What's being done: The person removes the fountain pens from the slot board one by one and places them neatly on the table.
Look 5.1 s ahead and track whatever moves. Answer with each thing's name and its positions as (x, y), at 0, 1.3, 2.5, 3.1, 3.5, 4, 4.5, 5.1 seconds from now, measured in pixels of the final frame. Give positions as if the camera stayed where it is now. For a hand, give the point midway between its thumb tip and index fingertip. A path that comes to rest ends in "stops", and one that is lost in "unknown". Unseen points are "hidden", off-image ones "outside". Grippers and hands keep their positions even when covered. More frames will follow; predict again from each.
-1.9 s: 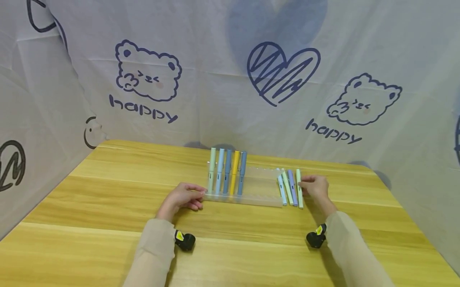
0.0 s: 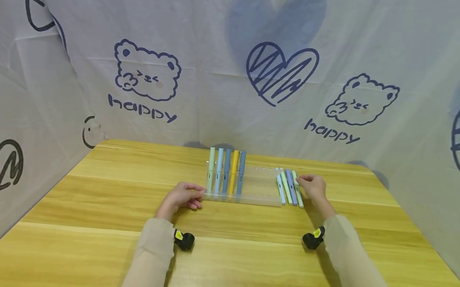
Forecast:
dark blue fountain pen: (241, 172) (241, 172) (241, 172) (241, 172) (241, 173) (243, 173) (246, 172) (251, 167)
right hand: (294, 176) (276, 169) (247, 169) (241, 168) (240, 169) (242, 168) (244, 166) (248, 162)

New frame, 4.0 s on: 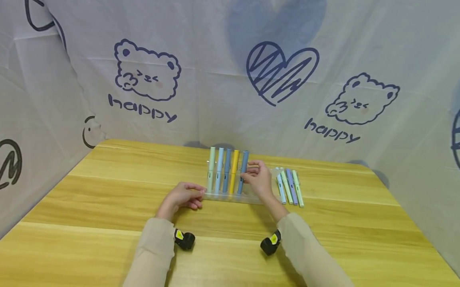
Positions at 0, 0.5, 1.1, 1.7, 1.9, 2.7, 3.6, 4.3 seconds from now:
dark blue fountain pen: (243, 172) (246, 171) (251, 166) (266, 167) (271, 169) (286, 177) (303, 181) (308, 186)
right hand: (242, 167) (244, 165) (248, 162) (261, 160) (267, 161) (280, 168) (295, 170) (300, 175)

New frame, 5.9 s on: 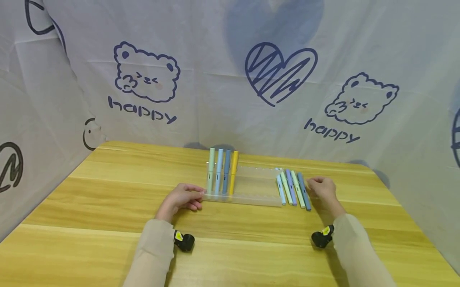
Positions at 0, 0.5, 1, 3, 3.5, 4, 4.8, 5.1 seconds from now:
right hand: (303, 178) (300, 175) (290, 170) (237, 170) (233, 171) stops

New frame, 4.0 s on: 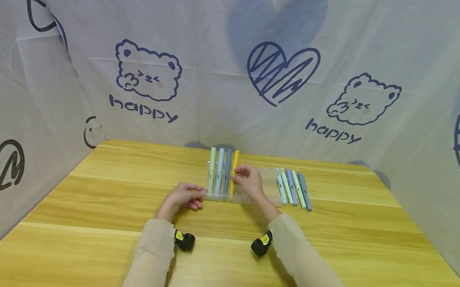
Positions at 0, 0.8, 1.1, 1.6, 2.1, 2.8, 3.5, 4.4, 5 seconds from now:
yellow fountain pen: (234, 172) (234, 172) (234, 170) (237, 169) (242, 172) (257, 176) (276, 178) (306, 185) (316, 184)
right hand: (232, 172) (232, 172) (232, 170) (236, 167) (240, 169) (253, 171) (271, 171) (299, 175) (309, 174)

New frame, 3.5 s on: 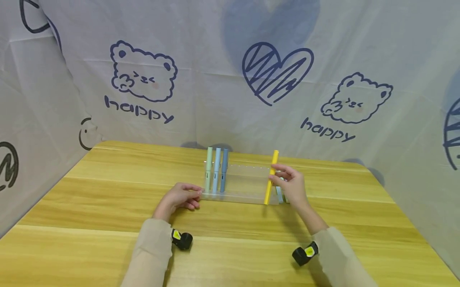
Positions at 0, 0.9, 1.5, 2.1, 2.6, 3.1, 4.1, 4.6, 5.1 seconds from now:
yellow fountain pen: (272, 177) (302, 184) (312, 182) (309, 186) (307, 189) stops
right hand: (267, 170) (294, 174) (304, 173) (303, 177) (301, 180) (300, 181) (302, 175) (295, 173) (284, 171)

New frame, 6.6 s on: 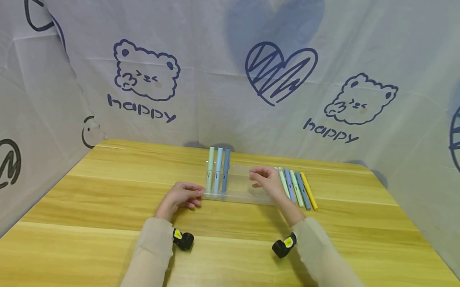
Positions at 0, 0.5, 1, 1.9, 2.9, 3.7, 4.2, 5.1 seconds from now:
dark blue fountain pen: (226, 170) (226, 170) (226, 170) (227, 171) (227, 170) (229, 166) (237, 167) (255, 172)
right hand: (248, 171) (239, 171) (233, 171) (226, 171) (225, 171) (228, 165) (235, 166) (252, 169)

